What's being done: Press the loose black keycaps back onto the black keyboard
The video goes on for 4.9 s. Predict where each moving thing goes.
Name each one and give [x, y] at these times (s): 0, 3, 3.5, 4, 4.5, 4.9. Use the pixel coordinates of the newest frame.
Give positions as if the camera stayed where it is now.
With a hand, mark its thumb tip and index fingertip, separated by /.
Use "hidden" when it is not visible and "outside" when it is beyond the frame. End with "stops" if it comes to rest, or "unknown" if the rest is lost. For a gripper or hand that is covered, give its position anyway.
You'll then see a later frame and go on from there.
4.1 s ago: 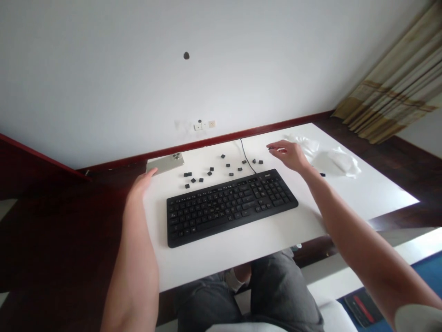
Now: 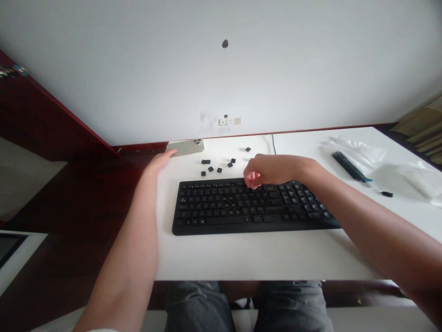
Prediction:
black keycap: [233, 160] [233, 160] [233, 160] [241, 166] stops
right hand: [256, 184]/[255, 190] [243, 172]/[246, 169] [240, 163]/[231, 160] [246, 165]/[238, 168] [244, 167]/[237, 169] [248, 166]/[238, 171]

